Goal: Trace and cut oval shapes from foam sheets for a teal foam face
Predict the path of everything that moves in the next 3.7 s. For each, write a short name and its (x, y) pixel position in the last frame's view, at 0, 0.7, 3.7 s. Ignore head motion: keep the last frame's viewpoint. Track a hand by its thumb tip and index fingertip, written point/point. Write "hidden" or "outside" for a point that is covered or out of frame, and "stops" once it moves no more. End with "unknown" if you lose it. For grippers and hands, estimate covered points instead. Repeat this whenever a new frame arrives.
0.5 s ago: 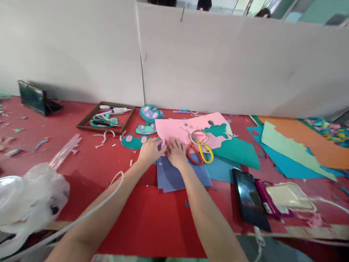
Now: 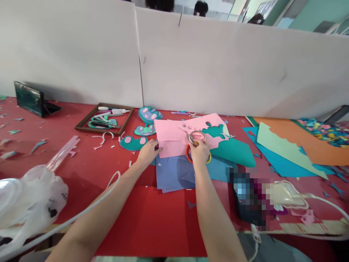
clear tape ring: (197, 137) (191, 133) (197, 135)
left hand: (161, 149)/(159, 151) (162, 146)/(165, 140) (157, 147)/(157, 145)
right hand: (192, 143)/(193, 141) (187, 141)/(185, 139) unknown

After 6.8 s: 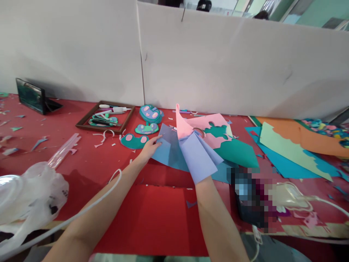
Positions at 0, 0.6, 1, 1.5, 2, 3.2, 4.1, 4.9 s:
pink foam sheet with cutouts: hidden (190, 125) (186, 132) (186, 132) (186, 132) (186, 131) (174, 120) (175, 127)
red and yellow scissors: (201, 151) (201, 151) (201, 151) (201, 151) (201, 151) (197, 142) (201, 132) (202, 138)
clear tape ring: (198, 133) (198, 133) (198, 133) (195, 135) (213, 134) (218, 142) hidden hidden
purple-blue foam sheet: hidden (183, 160) (178, 168) stops
left hand: (163, 144)/(163, 137) (160, 137)/(163, 137) (163, 145)/(162, 137) (159, 147)/(162, 135) (161, 146)/(162, 141) (164, 129)/(164, 136) (150, 114)/(150, 113) (166, 114)/(172, 118)

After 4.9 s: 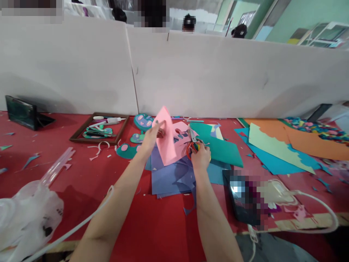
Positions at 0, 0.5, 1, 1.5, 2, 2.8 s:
pink foam sheet with cutouts: (169, 136) (180, 137) (181, 137) (181, 136) (183, 132) (187, 123)
red and yellow scissors: (195, 145) (207, 151) (198, 150) (197, 150) (198, 151) (202, 153)
left hand: (160, 124)/(166, 127) (161, 145)/(167, 135) (169, 146)/(169, 140) (170, 143)/(168, 136) (166, 145)/(169, 133) (174, 144)/(171, 134)
right hand: (194, 150)/(197, 143) (196, 150)/(196, 145) (195, 151)/(196, 144) (195, 151)/(196, 143) (195, 151)/(196, 146) (188, 139)/(180, 136)

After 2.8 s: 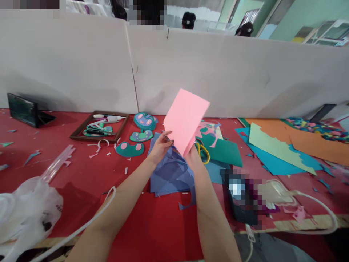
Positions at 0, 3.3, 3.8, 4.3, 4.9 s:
pink foam sheet with cutouts: (185, 122) (175, 127) (174, 132) (171, 148) (165, 155)
white marker pen: hidden hidden hidden (247, 116) (181, 152)
left hand: (173, 143)/(170, 132) (140, 146)/(139, 140) (142, 146)/(143, 140) (138, 148)/(138, 144) (145, 153)/(149, 146)
right hand: (186, 138)/(179, 135) (181, 146)/(177, 144) unknown

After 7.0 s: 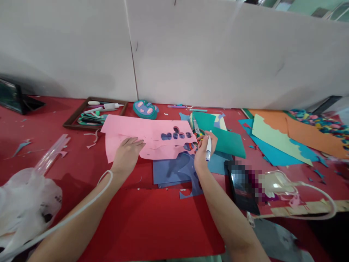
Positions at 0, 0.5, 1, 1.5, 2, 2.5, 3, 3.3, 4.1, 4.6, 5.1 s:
pink foam sheet with cutouts: (148, 138) (148, 141) (143, 143) (143, 146) stops
white marker pen: (208, 147) (206, 148) (206, 147) (204, 151) (196, 152) (194, 159) (206, 160) (196, 154) (191, 152) stops
left hand: (136, 148)/(146, 146) (137, 154)/(151, 145) (137, 153)/(151, 142) (153, 160)/(165, 154) (162, 165)/(170, 157) (161, 158)/(168, 154) (166, 171)/(170, 158) (164, 171)/(170, 159) (167, 174)/(172, 164) stops
right hand: (207, 136)/(206, 134) (203, 135)/(201, 134) (204, 135)/(202, 134) (194, 136)/(188, 138) (183, 143)/(179, 144) (187, 146)/(185, 143) (202, 143)/(198, 137) (182, 144)/(180, 153) (178, 145)/(181, 153) (179, 147)/(184, 154) (180, 147)/(184, 154)

